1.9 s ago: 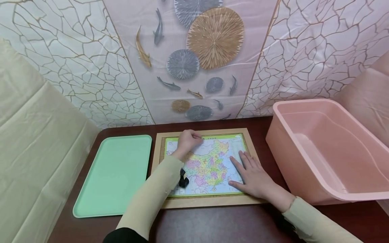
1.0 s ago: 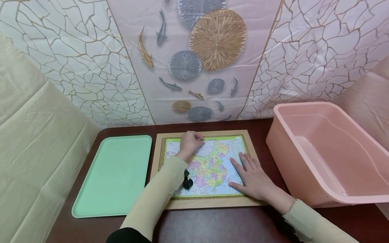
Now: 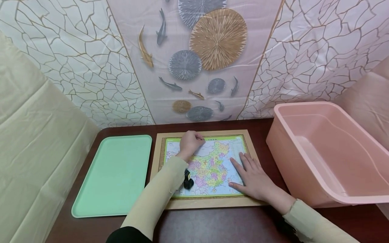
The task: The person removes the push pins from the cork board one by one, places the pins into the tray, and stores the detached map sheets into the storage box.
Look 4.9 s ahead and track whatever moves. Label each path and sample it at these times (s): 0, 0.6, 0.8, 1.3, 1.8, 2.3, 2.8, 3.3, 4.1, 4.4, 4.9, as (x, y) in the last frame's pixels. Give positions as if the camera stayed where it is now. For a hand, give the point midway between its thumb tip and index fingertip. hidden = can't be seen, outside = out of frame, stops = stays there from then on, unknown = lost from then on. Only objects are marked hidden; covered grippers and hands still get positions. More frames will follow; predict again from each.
left hand: (208, 141) (208, 140) (208, 140) (208, 139) (207, 138) (207, 137) (205, 136) (202, 134) (191, 133) (185, 133) (172, 134)

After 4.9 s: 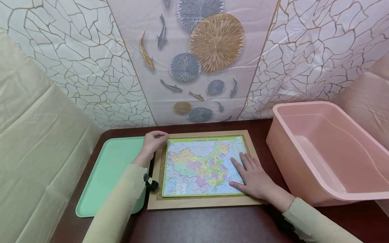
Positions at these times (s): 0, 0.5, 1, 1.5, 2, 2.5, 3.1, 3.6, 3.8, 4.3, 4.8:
left hand: (173, 135) (160, 139) (152, 143) (145, 147) (145, 150) (145, 150) (145, 148) (146, 145) (148, 142) (154, 139) (159, 138)

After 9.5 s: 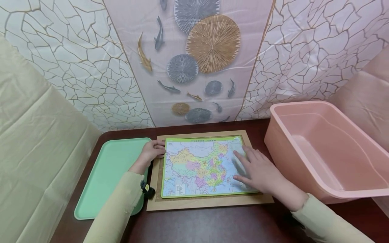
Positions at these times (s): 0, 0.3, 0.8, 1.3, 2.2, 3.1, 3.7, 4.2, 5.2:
green-bordered map sheet: (207, 165) (207, 165) (207, 166) (207, 165) (207, 166) (207, 165) (207, 164) (208, 161) (210, 142)
left hand: (170, 146) (170, 146) (170, 146) (170, 146) (170, 146) (171, 146) (172, 145) (171, 141) (166, 127)
right hand: (237, 163) (242, 158) (258, 152) (279, 151) (331, 160) (359, 177) stops

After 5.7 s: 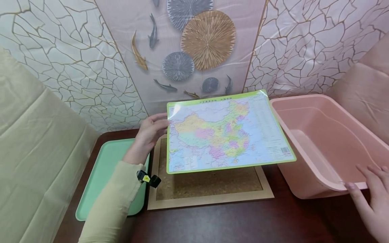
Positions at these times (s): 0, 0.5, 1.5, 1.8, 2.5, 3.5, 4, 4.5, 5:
green-bordered map sheet: (224, 132) (243, 131) (272, 132) (282, 133) (293, 134) (304, 140) (302, 146) (301, 146) (309, 151)
left hand: (174, 118) (191, 113) (222, 108) (233, 108) (249, 110) (269, 113) (275, 117) (274, 116) (277, 115)

